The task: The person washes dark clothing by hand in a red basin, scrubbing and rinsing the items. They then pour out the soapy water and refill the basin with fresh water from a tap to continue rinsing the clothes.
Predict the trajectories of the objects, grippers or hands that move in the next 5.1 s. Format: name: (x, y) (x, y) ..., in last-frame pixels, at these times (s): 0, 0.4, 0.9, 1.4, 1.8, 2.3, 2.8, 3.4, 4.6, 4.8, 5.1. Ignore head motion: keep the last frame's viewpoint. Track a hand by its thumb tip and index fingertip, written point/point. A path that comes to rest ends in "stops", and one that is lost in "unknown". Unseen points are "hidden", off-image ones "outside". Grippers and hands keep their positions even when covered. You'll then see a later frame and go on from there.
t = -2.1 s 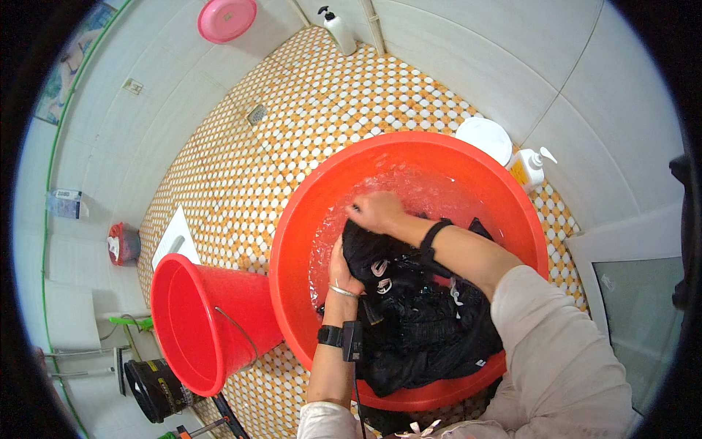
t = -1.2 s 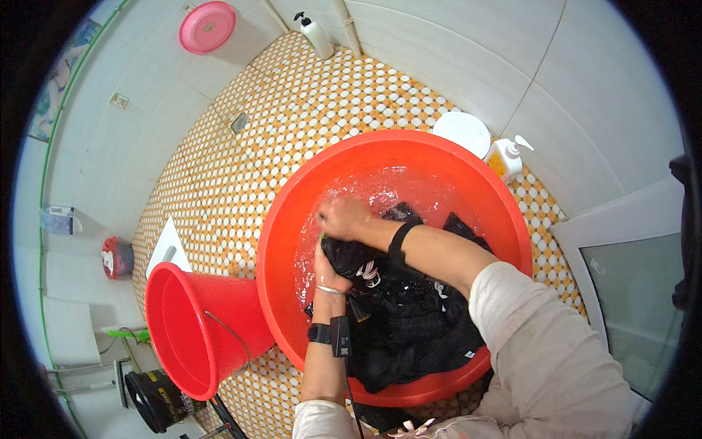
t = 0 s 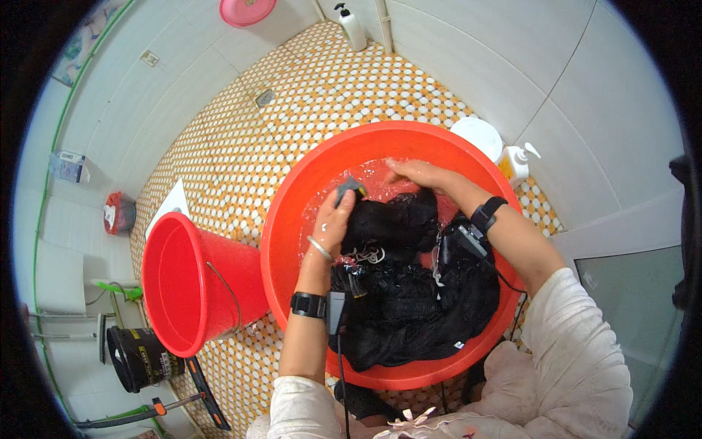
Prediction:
black printed underwear with grey waistband: (386, 223) (380, 224) (386, 215) (387, 240) (390, 212) (366, 222) (363, 234) (373, 221) (394, 215) (378, 209) (370, 217)
left hand: (351, 192)/(357, 191) (367, 240)/(362, 215) (325, 234)/(320, 219) (356, 242)/(355, 224) (338, 236)/(333, 217) (319, 215)/(323, 209) (334, 210)/(356, 207) (313, 215)/(332, 208) (348, 223)/(341, 228) (316, 200)/(317, 204) (353, 236)/(344, 222)
right hand: (380, 180)/(384, 191) (346, 199)/(346, 198) (402, 178)/(403, 187) (373, 237)/(374, 225) (385, 173)/(384, 166) (364, 198)/(363, 186) (334, 202)/(340, 196) (323, 245)/(319, 228) (413, 165)/(411, 165) (410, 168)/(412, 165) (393, 220)/(386, 203)

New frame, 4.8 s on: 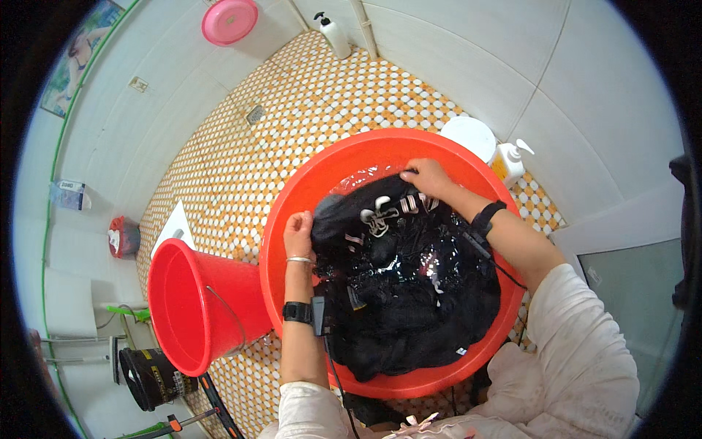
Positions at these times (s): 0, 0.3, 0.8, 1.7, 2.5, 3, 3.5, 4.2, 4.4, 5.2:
black printed underwear with grey waistband: (373, 219) (367, 228) (362, 230) (351, 225) (334, 223) (344, 236) (309, 244) (355, 230) stops
left hand: (310, 216)/(311, 219) (352, 247)/(342, 234) (319, 228)/(343, 221) (310, 192)/(334, 185) (268, 244)/(272, 243) (348, 240)/(352, 253) (310, 261)/(331, 252) (321, 243)/(304, 241) (306, 229)/(331, 226) (319, 234)/(337, 225)
right hand: (401, 176)/(404, 172) (389, 228)/(382, 213) (316, 251)/(327, 240) (383, 168)/(387, 172) (391, 162)/(390, 166) (392, 235)/(389, 214) (307, 289)/(301, 261) (394, 235)/(388, 210) (363, 217)/(360, 214) (380, 223)/(381, 194)

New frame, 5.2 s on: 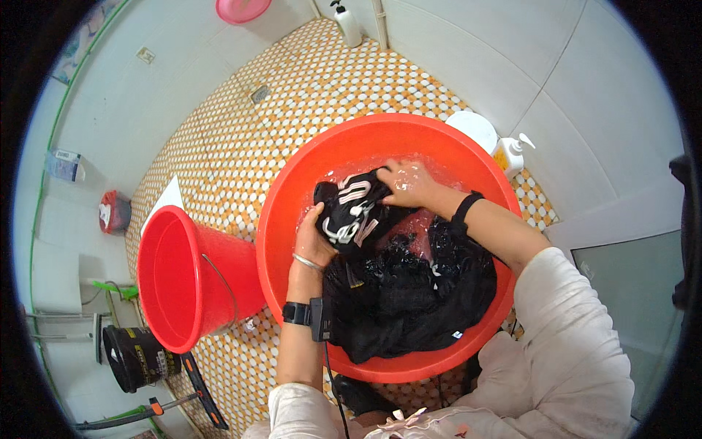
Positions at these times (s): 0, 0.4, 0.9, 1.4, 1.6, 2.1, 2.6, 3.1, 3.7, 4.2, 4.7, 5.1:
black printed underwear with grey waistband: (353, 209) (352, 203) (352, 193) (344, 211) (334, 192) (384, 225) (391, 241) (366, 234) (384, 227) (371, 244) (385, 211) (382, 254)
left hand: (321, 209)/(339, 202) (374, 252)/(361, 225) (316, 198)/(347, 195) (310, 197)/(323, 188) (308, 207)/(347, 179) (382, 233)/(402, 237) (391, 254)/(402, 253) (338, 259)/(381, 246) (403, 237)/(378, 219) (391, 257)/(378, 235) (388, 234)/(398, 229) (366, 243)/(388, 229)
right hand: (382, 204)/(384, 176) (382, 244)/(368, 194) (336, 181)/(330, 173) (385, 164)/(381, 171) (390, 176)/(361, 199) (366, 184)/(364, 176) (347, 223)/(348, 191) (380, 181)/(363, 201) (359, 192)/(356, 172) (392, 271)/(354, 217) (376, 217)/(368, 182) (396, 287)/(386, 261)

